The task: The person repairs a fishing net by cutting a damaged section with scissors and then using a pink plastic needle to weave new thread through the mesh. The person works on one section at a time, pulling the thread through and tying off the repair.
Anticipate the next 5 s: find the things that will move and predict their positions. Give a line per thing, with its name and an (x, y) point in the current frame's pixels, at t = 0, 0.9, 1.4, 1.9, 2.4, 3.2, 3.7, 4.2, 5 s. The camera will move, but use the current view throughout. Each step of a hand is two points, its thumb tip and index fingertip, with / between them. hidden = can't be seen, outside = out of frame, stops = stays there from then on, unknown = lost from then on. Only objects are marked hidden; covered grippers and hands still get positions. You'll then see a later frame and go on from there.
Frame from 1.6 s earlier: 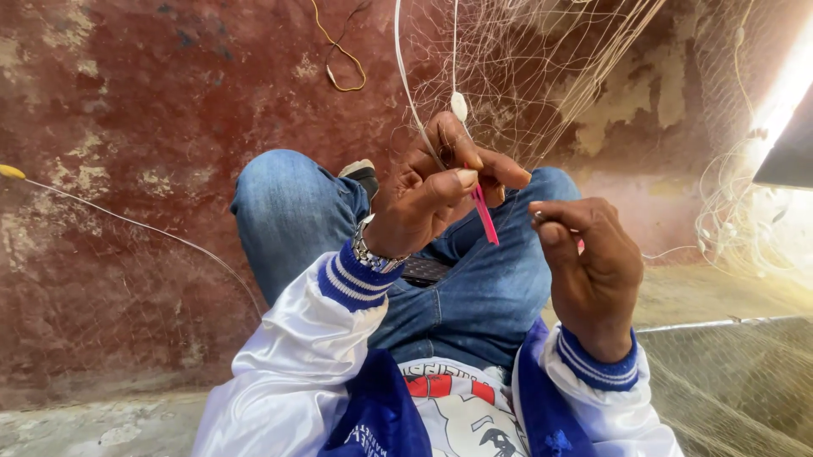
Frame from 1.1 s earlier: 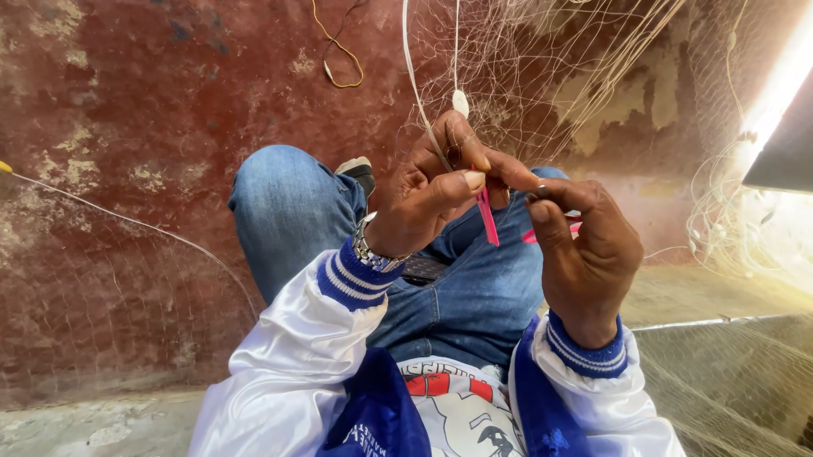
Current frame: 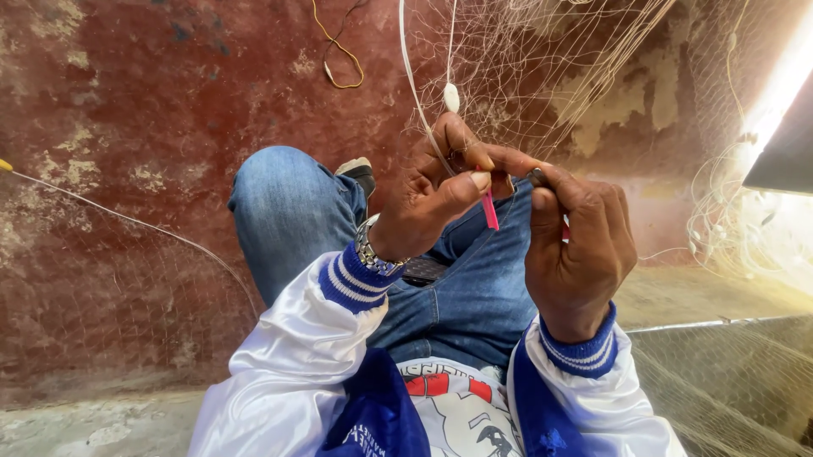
pink plastic netting needle: (488, 206) (485, 212) (484, 212) (480, 177) (511, 245) (601, 324) (594, 274) (513, 245) (471, 293)
pink-handled scissors: (556, 209) (551, 201) (555, 205) (508, 304) (483, 355) stops
fishing net with white float line: (506, 83) (501, 83) (502, 86) (494, 107) (557, 184) (545, 203) (492, 231) (428, 285) (378, 269)
left hand: (485, 176)/(479, 167) (477, 175)/(476, 164) (477, 173)/(476, 167) (458, 133)/(452, 125) (471, 228)/(467, 210) (436, 310)/(432, 235) (354, 401)/(374, 352) (151, 449)/(142, 401) (117, 293)/(99, 275)
right hand: (544, 188)/(547, 167) (530, 182)/(552, 167) (537, 181)/(543, 170) (451, 344)/(451, 342) (595, 334)/(588, 285) (597, 346)/(599, 322) (583, 291)/(577, 280) (484, 252)/(479, 243) (455, 287)/(447, 271)

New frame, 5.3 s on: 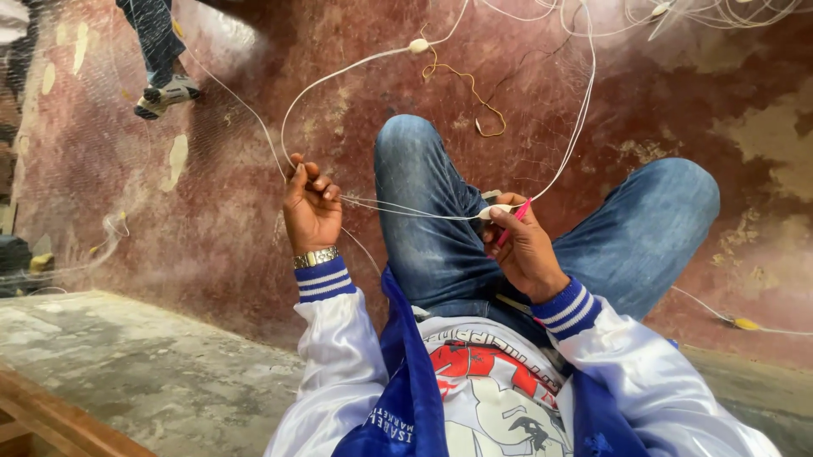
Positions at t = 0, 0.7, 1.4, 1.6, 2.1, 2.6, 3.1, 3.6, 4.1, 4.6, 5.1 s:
pink plastic netting needle: (513, 221) (517, 221) (574, 179) (606, 168) (725, 173) (667, 182) (602, 205) (728, 211) (729, 224) (666, 263) (673, 316)
fishing net with white float line: (432, 190) (466, 203) (489, 184) (489, 185) (525, 174) (507, 164) (517, 201) (533, 191) (559, 202) (622, 184) (695, 197)
left hand: (300, 167)/(296, 156) (291, 167)/(290, 149) (387, 188)/(410, 186) (328, 180)/(348, 173) (342, 175)/(343, 180) (373, 192)/(376, 188) (388, 191)/(393, 186) (305, 176)/(312, 186) (302, 170)/(304, 176) (367, 133)/(367, 123) (509, 163)/(536, 159)
right hand: (491, 210)/(498, 198) (492, 214)/(497, 203) (550, 169)/(559, 159) (596, 150)/(613, 144) (751, 146)/(751, 157) (654, 159)/(651, 165) (615, 187)/(608, 178) (736, 190)/(746, 196) (743, 205)/(750, 208) (699, 248)/(687, 230) (758, 343)/(743, 317)

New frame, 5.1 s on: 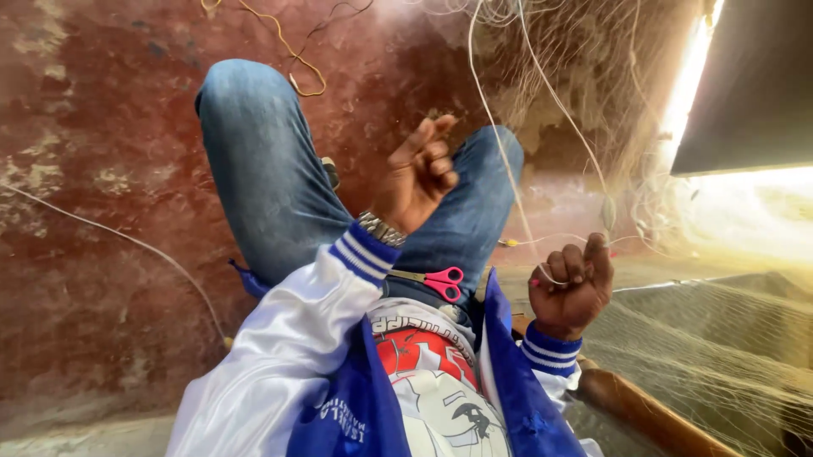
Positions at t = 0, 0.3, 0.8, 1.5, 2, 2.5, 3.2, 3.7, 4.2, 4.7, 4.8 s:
pink plastic netting needle: (566, 248) (573, 273) (553, 262) (644, 266) (655, 272) (656, 272) (650, 271) (606, 255) (465, 215) (557, 227) (560, 245)
fishing net with white float line: (559, 152) (566, 139) (550, 137) (525, 154) (521, 162) (517, 167) (515, 172) (509, 168) (424, 136) (485, 158) (501, 162)
left hand: (426, 123)/(449, 119) (472, 132)/(492, 144) (449, 127)/(482, 144) (393, 156)/(405, 153) (373, 154)/(383, 151) (364, 153)/(374, 151) (362, 149)/(368, 145) (357, 147)/(361, 142) (354, 157)/(373, 158) (380, 189)/(411, 172) (398, 181)/(417, 172)
right hand: (603, 253)/(600, 238) (612, 255)/(605, 233) (569, 252)/(559, 232) (679, 245)/(656, 274) (692, 255)/(667, 280) (690, 252)/(667, 276) (686, 249)/(666, 270) (641, 239)/(628, 236) (497, 194)/(450, 189) (589, 210)/(577, 204) (599, 232)/(587, 224)

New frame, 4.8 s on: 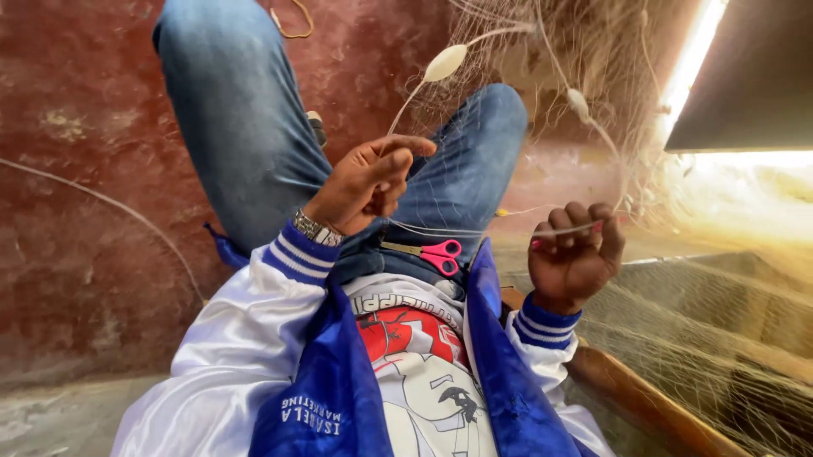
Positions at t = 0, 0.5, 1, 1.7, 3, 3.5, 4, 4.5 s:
pink plastic netting needle: (572, 234) (577, 247) (568, 217) (516, 167) (524, 191) (511, 211) (502, 209) (491, 215)
fishing net with white float line: (521, 140) (499, 138) (494, 137) (454, 108) (450, 92) (453, 98) (448, 92) (450, 87)
left hand: (404, 154)/(425, 144) (368, 83)/(381, 91) (400, 96)/(425, 91) (382, 93)/(386, 91) (400, 115)/(416, 126) (387, 106)/(399, 135) (399, 108)/(409, 132) (437, 121)/(413, 118)
right hand: (615, 222)/(604, 213) (595, 245)/(587, 246) (582, 207)/(572, 210) (509, 157)/(500, 144) (533, 173)/(511, 150) (530, 187)/(517, 170) (519, 187)/(503, 173) (503, 194)/(488, 181)

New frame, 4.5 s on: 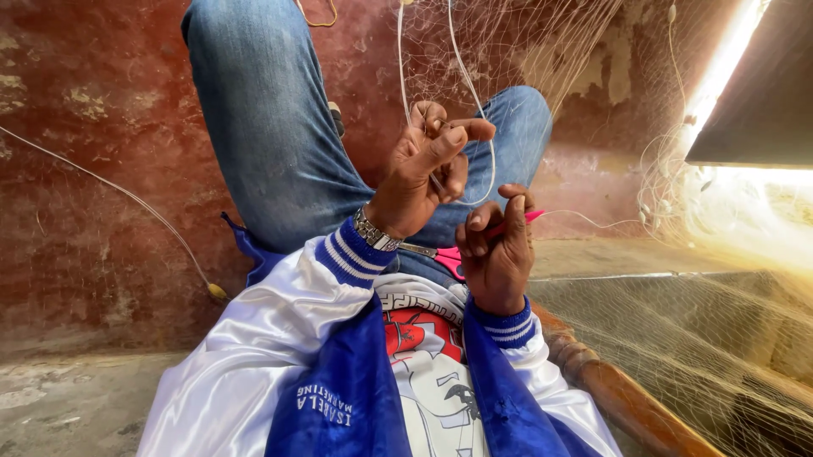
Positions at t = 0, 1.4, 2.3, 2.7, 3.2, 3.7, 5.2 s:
pink plastic netting needle: (508, 226) (580, 220) (700, 274) (632, 252) (580, 158) (566, 136) (590, 169)
fishing net with white float line: (476, 95) (480, 80) (473, 83) (479, 87) (465, 76) (460, 67) (484, 62)
left hand: (460, 130)/(436, 124) (505, 182)/(463, 155) (481, 158)/(439, 141) (486, 162)/(445, 145) (456, 139)/(429, 141) (417, 116)/(403, 127) (498, 131)/(446, 117)
right hand: (521, 205)/(507, 191) (632, 204)/(586, 164) (770, 292)/(734, 290) (624, 231)/(614, 203) (545, 139)/(543, 142) (532, 139)/(527, 133) (581, 164)/(588, 135)

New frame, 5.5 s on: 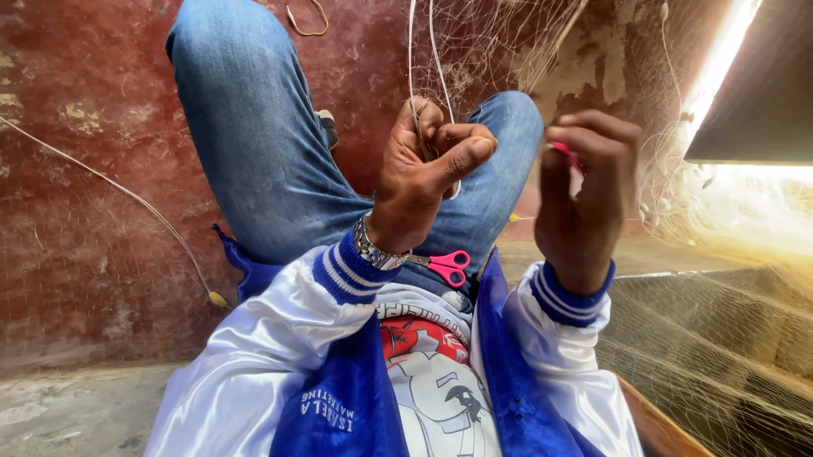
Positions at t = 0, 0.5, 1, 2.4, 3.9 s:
pink plastic netting needle: (564, 152) (495, 147) (501, 186) (558, 238) (718, 314)
left hand: (486, 143)/(431, 135) (495, 158)/(446, 150) (489, 151)/(432, 143) (466, 140)/(437, 142) (475, 145)/(471, 152)
right hand: (554, 149)/(556, 136) (494, 136)/(494, 130) (504, 192)/(490, 188) (537, 225)/(523, 222) (802, 389)/(728, 348)

